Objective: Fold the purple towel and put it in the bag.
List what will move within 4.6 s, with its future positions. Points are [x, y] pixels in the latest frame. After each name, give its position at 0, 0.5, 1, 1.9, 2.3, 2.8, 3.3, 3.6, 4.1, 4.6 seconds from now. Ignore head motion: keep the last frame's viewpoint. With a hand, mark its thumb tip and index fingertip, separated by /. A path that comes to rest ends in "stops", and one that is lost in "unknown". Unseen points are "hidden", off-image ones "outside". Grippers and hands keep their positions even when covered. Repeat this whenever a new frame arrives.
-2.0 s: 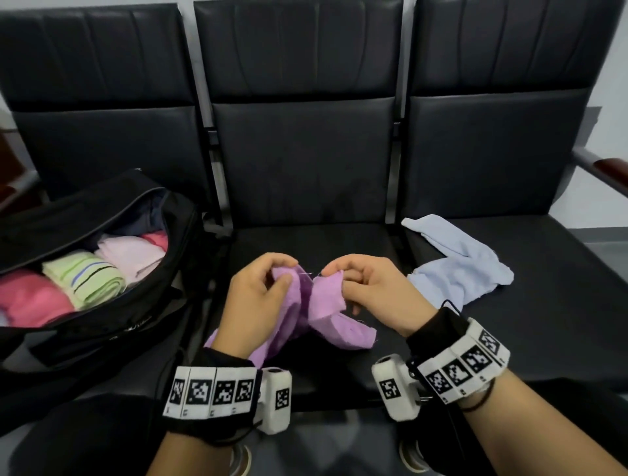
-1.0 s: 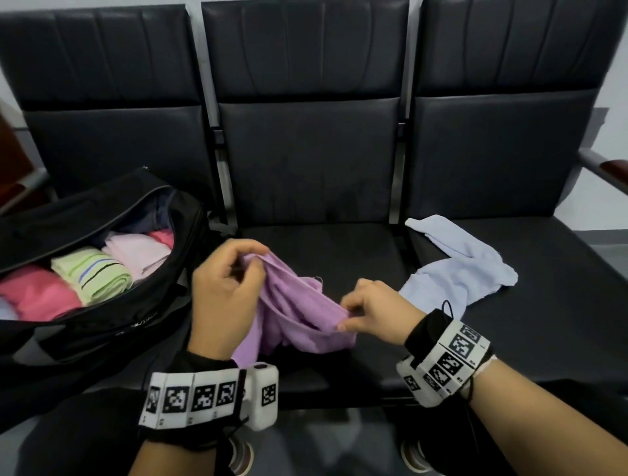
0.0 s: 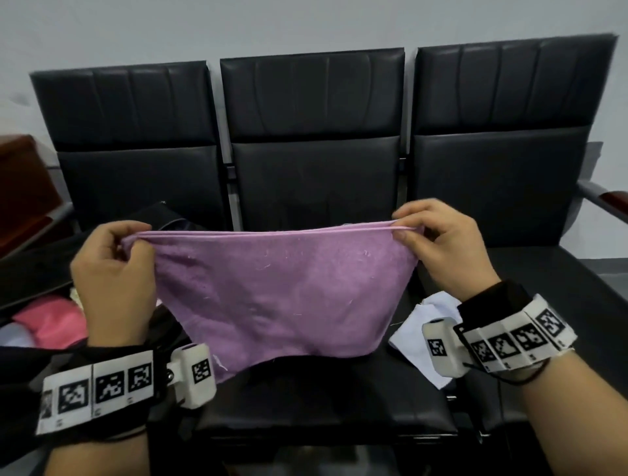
purple towel: [283, 292] [299, 302] [307, 254] [321, 352] [322, 358] [322, 356] [282, 362] [282, 360] [283, 356] [293, 353]
left hand: [132, 245]/[146, 227] [184, 237]/[196, 226] [196, 248]/[202, 242] [235, 322]/[245, 315] [243, 362]/[249, 353] [250, 359]/[256, 350] [261, 355]/[259, 347] [255, 367]/[267, 343] [268, 371]/[278, 366] [269, 383]/[273, 380]
right hand: [395, 234]/[391, 229] [404, 211]/[403, 209] [424, 234]/[422, 233] [395, 303]/[397, 297] [390, 340]/[397, 341] [390, 330]/[394, 331] [290, 350]/[287, 342] [310, 369]/[299, 360] [321, 401]/[298, 389] [336, 364]/[322, 356]

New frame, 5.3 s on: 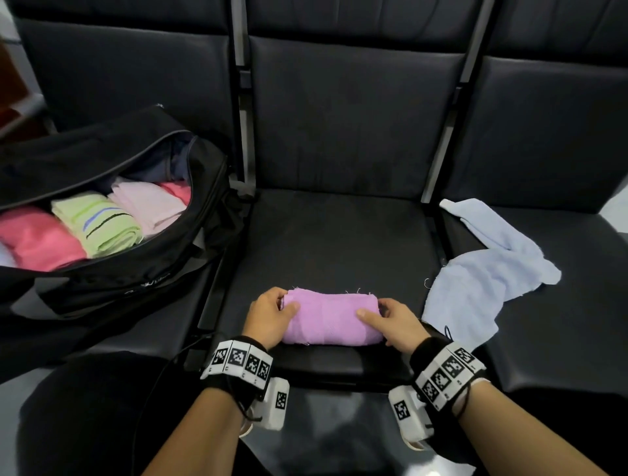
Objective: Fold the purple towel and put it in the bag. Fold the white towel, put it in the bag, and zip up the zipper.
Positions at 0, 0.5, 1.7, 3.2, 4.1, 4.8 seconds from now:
purple towel: [331, 318] [328, 312] [153, 209] [140, 195] stops
white (pale blue) towel: [491, 270] [491, 270] [491, 270] [491, 270] [489, 265] [381, 313]
left hand: [294, 304]/[291, 299] [305, 310]/[295, 287] [130, 191]/[140, 202] [366, 242]/[378, 237] [413, 274]/[436, 268] [277, 283]/[286, 270]
right hand: [356, 312]/[366, 309] [349, 306]/[361, 293] [151, 191]/[158, 184] [418, 256]/[414, 238] [494, 292]/[490, 278] [345, 274]/[345, 280]

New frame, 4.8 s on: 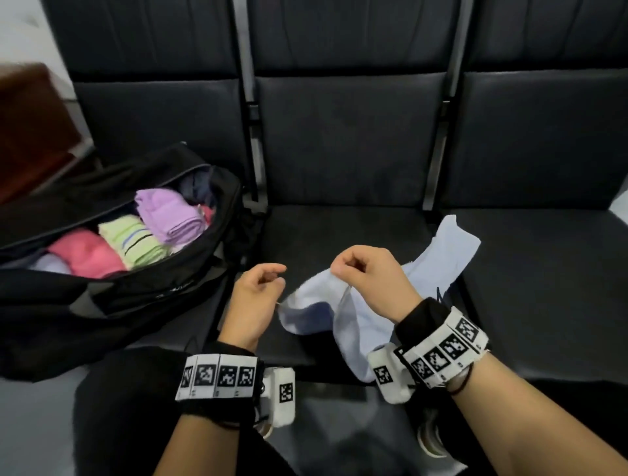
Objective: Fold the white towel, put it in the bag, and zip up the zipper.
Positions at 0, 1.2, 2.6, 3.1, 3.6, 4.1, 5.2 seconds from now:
white (pale blue) towel: [378, 309] [326, 277] [316, 274] [345, 304] [345, 291] [327, 278] [343, 308]
left hand: [279, 281]/[286, 269] [206, 227]/[214, 225] [185, 219]/[190, 222] [349, 261]/[359, 252] [317, 248]/[315, 253] [204, 213]/[204, 212] [347, 262]/[358, 247]
right hand: [335, 269]/[334, 274] [421, 264]/[404, 260] [419, 250]/[417, 250] [358, 273]/[358, 270] [383, 278]/[384, 280] [430, 272]/[433, 277] [346, 258]/[351, 258]

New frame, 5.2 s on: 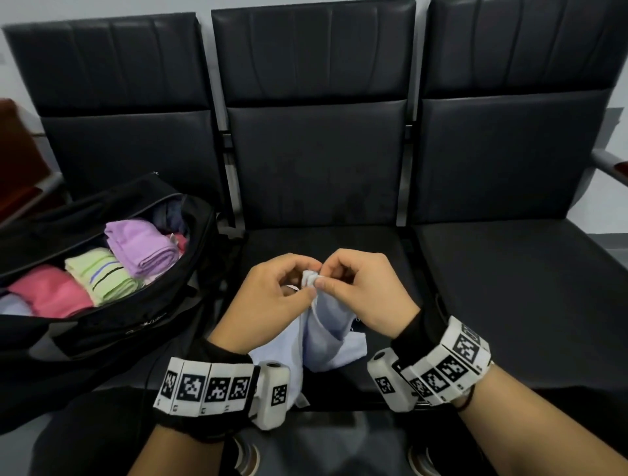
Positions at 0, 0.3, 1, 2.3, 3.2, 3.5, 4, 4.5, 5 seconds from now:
white (pale blue) towel: [312, 334] [312, 334] [267, 290] [308, 216] [328, 333] [325, 324] [324, 329] [327, 334] [304, 336]
left hand: [315, 287]/[325, 271] [304, 279]/[313, 270] [155, 233]/[168, 216] [171, 187]/[184, 175] [233, 307]/[242, 298] [238, 286]/[243, 277] [242, 336]/[250, 328] [271, 326]/[279, 324] [277, 335]/[275, 320]
right hand: [314, 282]/[320, 282] [314, 292]/[313, 291] [387, 256]/[390, 259] [442, 163]/[442, 148] [413, 293]/[414, 281] [402, 276]/[402, 266] [397, 323]/[407, 328] [375, 304]/[366, 296] [321, 329]/[316, 318]

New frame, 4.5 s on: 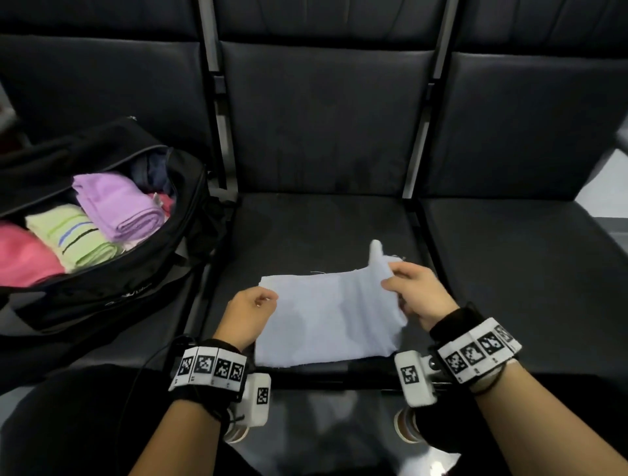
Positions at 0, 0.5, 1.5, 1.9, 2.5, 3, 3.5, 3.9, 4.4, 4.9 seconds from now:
white (pale blue) towel: [332, 314] [306, 315] [300, 316] [302, 307] [306, 312] [307, 316] [308, 294] [210, 257] [62, 239] [65, 234]
left hand: [270, 303]/[279, 301] [276, 312]/[273, 295] [249, 326]/[265, 309] [290, 346]/[298, 328] [267, 323]/[275, 316] [270, 304]/[270, 298] [312, 308]/[296, 257] [215, 243]/[210, 220] [50, 226]/[58, 229] [51, 232]/[60, 236]
right hand: [386, 285]/[377, 276] [326, 308]/[320, 296] [332, 359]/[312, 344] [333, 329]/[322, 324] [348, 319]/[338, 312] [337, 306]/[349, 310] [316, 281]/[329, 270] [203, 204]/[215, 177] [65, 230]/[68, 224] [63, 222]/[76, 220]

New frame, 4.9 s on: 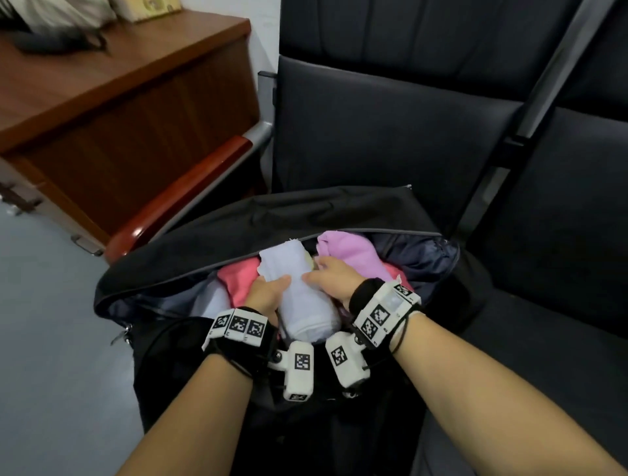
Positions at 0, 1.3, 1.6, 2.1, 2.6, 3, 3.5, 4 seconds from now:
white (pale blue) towel: [299, 290] [284, 292] [284, 292] [284, 292] [284, 292] [284, 292] hidden hidden
black duffel bag: [280, 294] [291, 317] [283, 330] [289, 342] [313, 347] [303, 347] [287, 356] [294, 349]
left hand: [288, 282]/[288, 280] [139, 334]/[147, 323] [118, 338]/[123, 336] [138, 349]/[139, 353] [178, 376]/[169, 385] [141, 352]/[139, 364] [75, 355]/[60, 332] [262, 325]/[261, 316]
right hand: [302, 278]/[307, 270] [214, 360]/[218, 366] [157, 399]/[154, 347] [101, 404]/[130, 367] [167, 367]/[205, 372] [192, 337]/[198, 360] [344, 297]/[350, 315] [404, 275]/[410, 290]

